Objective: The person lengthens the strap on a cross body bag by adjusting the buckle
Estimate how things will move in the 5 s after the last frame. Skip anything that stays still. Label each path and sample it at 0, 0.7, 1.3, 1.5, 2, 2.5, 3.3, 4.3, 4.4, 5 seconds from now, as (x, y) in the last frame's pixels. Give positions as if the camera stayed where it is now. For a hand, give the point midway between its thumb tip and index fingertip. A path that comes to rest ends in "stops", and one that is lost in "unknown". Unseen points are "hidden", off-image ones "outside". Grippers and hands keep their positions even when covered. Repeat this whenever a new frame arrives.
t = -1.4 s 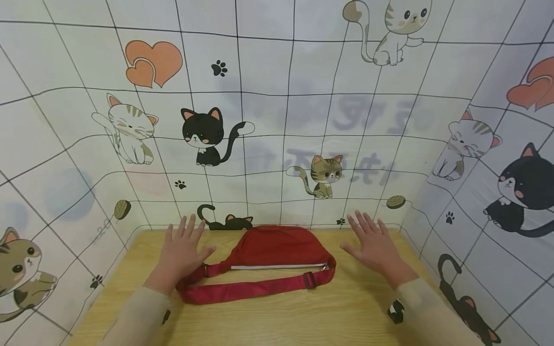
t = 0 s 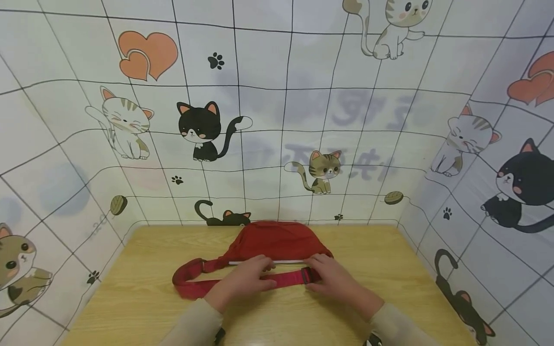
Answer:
left hand: (279, 278) (293, 281) (292, 280) (294, 278) (297, 273) (299, 268) (299, 268) (293, 271) (293, 271) (301, 268)

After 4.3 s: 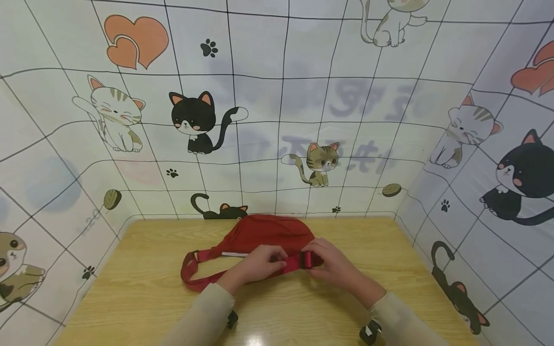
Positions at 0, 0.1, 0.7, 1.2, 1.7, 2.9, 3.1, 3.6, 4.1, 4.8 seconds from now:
left hand: (291, 264) (291, 264) (298, 262) (303, 262) (302, 263) (299, 265) (300, 264) (297, 265) stops
right hand: (307, 262) (306, 262) (304, 264) (305, 260) (303, 261) (304, 263) (304, 264) (308, 261) (303, 263) (318, 258)

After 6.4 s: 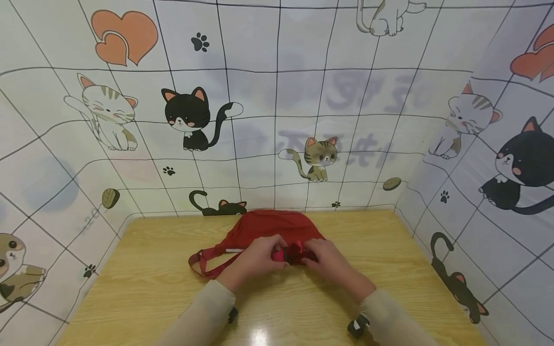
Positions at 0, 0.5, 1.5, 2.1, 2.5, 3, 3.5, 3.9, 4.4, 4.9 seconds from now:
left hand: (290, 259) (289, 257) (287, 256) (283, 254) (281, 254) (284, 254) (284, 254) (274, 257) stops
right hand: (306, 256) (308, 254) (297, 253) (311, 251) (314, 249) (291, 253) stops

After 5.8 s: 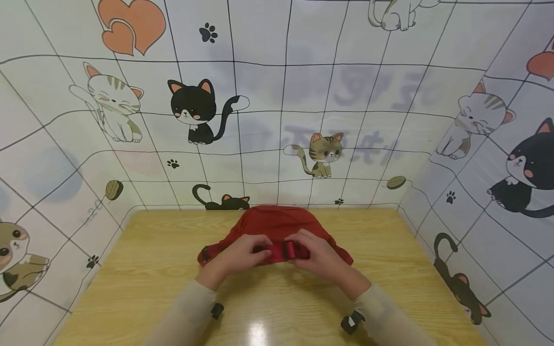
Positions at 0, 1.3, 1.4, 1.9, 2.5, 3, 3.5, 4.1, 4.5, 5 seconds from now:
left hand: (275, 253) (288, 253) (288, 254) (287, 254) (283, 255) (279, 254) (280, 254) (275, 252) stops
right hand: (290, 253) (290, 254) (290, 253) (289, 251) (285, 254) (289, 251) (284, 253) (293, 251) (305, 250) (313, 257)

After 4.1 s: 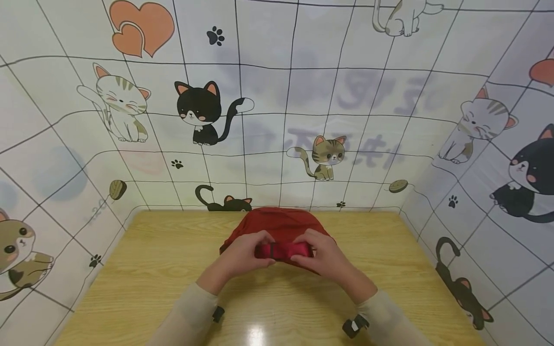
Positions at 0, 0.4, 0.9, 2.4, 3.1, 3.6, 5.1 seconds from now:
right hand: (295, 252) (307, 252) (315, 259) (310, 255) (306, 256) (286, 253) (307, 253)

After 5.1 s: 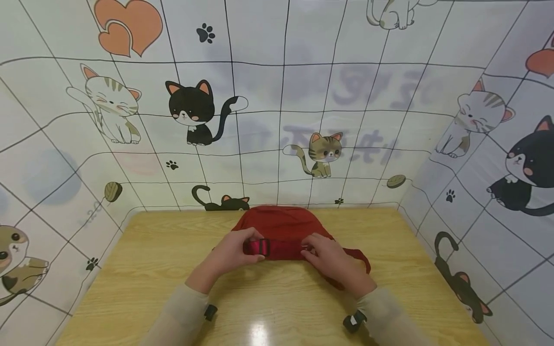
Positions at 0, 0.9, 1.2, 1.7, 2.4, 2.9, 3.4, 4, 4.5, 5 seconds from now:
right hand: (305, 251) (275, 252) stops

